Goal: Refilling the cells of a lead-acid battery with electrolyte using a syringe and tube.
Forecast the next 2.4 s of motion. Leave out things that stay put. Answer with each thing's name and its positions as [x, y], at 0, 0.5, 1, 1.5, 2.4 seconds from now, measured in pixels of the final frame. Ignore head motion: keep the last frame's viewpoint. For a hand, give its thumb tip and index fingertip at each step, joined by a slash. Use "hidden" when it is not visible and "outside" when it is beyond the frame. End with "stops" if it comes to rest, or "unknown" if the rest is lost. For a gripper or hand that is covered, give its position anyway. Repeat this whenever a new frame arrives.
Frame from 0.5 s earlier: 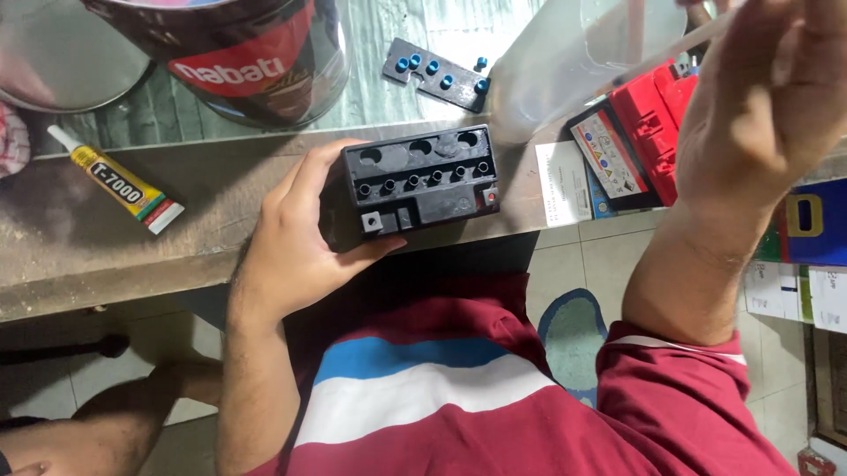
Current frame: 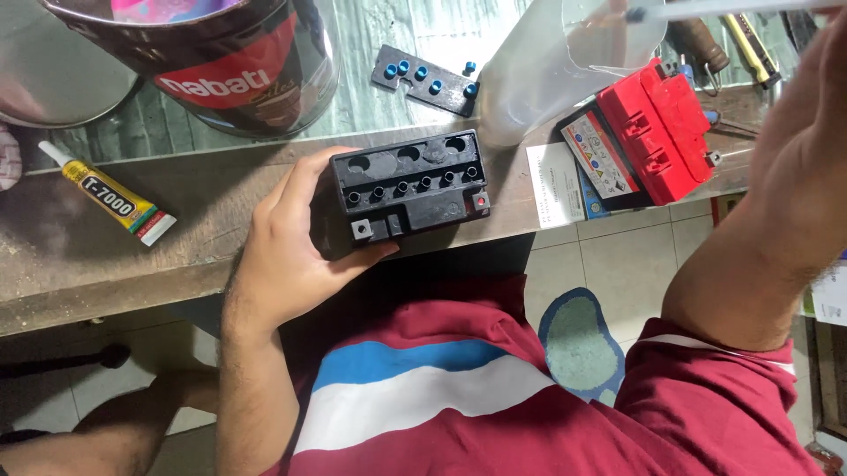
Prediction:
clear syringe with tube: [715, 8] [593, 51] [594, 49] [592, 49] [587, 61]
left hand: [396, 244]/[353, 153] [448, 202]/[393, 77] [554, 95]/[566, 24] [576, 69]/outside [584, 92]/[578, 48]
right hand: [846, 36]/[833, 41] outside/[643, 6] [546, 58]/[601, 35] [559, 64]/[602, 33] [592, 36]/[628, 55]

